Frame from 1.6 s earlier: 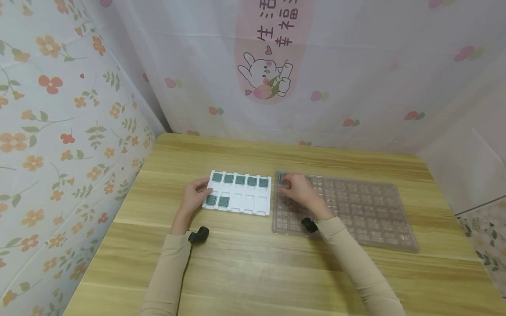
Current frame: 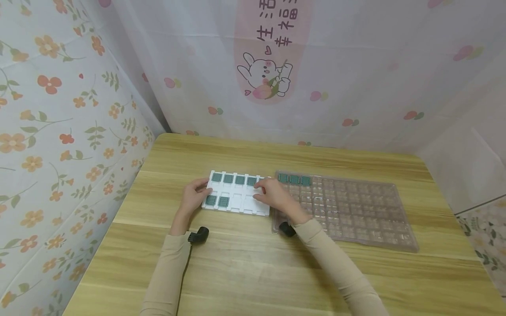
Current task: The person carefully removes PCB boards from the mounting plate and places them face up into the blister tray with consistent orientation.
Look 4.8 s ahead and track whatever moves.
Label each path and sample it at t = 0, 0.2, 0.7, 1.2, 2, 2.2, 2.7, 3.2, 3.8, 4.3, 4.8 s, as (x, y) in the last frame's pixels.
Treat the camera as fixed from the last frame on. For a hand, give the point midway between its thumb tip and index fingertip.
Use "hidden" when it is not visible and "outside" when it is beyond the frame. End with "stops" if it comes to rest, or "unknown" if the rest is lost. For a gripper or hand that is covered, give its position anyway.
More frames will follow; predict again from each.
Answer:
small green square PCB: (223, 202) (223, 202) (223, 202) (223, 202) (223, 202) (223, 202) (223, 201) (223, 201) (223, 202) (224, 201) (233, 194)
right hand: (256, 193) (252, 193) (243, 196) (236, 197) (226, 203) (226, 202) (227, 202) (227, 203) (227, 203) (227, 202) (236, 196)

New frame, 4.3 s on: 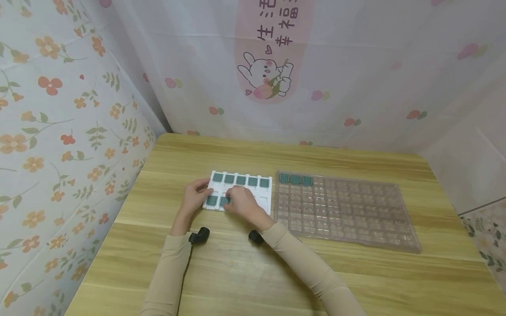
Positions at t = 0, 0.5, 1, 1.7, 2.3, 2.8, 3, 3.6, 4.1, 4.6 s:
small green square PCB: (225, 201) (234, 194) (243, 189) (257, 185) (266, 184) (275, 184) (278, 184) (283, 187) stops
right hand: (228, 202) (237, 196) (246, 190) (261, 186) (270, 185) (278, 186) (281, 187) (286, 188) stops

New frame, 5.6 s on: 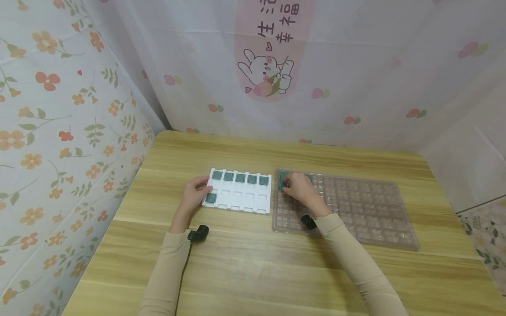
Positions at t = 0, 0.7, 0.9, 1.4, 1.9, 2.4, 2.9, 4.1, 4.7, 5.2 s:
right hand: (286, 186) (277, 187) (273, 188) (262, 190) (251, 192) (237, 195) (223, 197) (216, 201) stops

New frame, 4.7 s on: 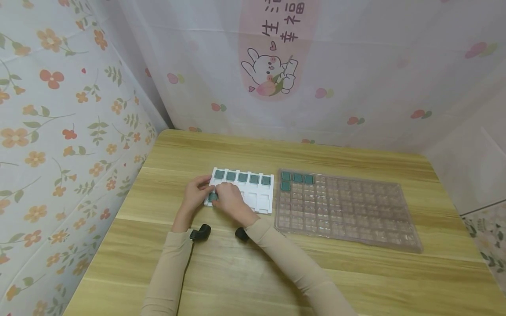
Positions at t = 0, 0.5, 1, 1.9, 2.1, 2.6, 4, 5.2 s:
small green square PCB: (213, 197) (214, 197) (219, 198) (236, 191) (240, 189) (252, 185) (286, 184) (297, 186)
right hand: (219, 201) (220, 202) (226, 202) (239, 193) (244, 191) (255, 188) (289, 186) (303, 189)

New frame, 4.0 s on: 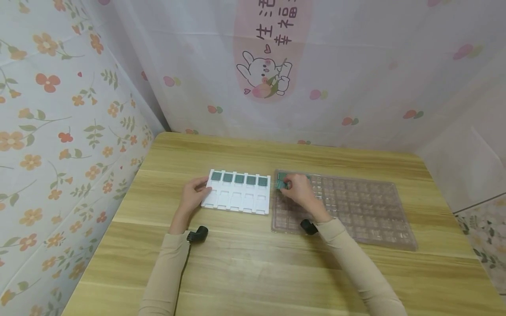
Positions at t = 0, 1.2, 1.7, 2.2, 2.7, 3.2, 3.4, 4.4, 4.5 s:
small green square PCB: (282, 184) (293, 187) (293, 187) (293, 188) (293, 188) hidden hidden hidden hidden
right hand: (286, 187) (299, 189) (299, 190) (299, 190) (298, 189) (290, 187) (285, 187) (267, 181) (266, 181)

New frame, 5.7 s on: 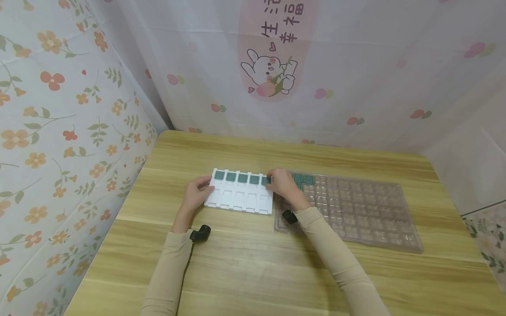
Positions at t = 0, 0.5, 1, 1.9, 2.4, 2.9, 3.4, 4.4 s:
small green square PCB: (266, 181) (266, 180) (270, 181) (283, 183) (291, 185) (300, 186) (307, 188) (309, 188)
right hand: (269, 181) (270, 181) (273, 182) (286, 185) (295, 188) (304, 189) (311, 190) (315, 190)

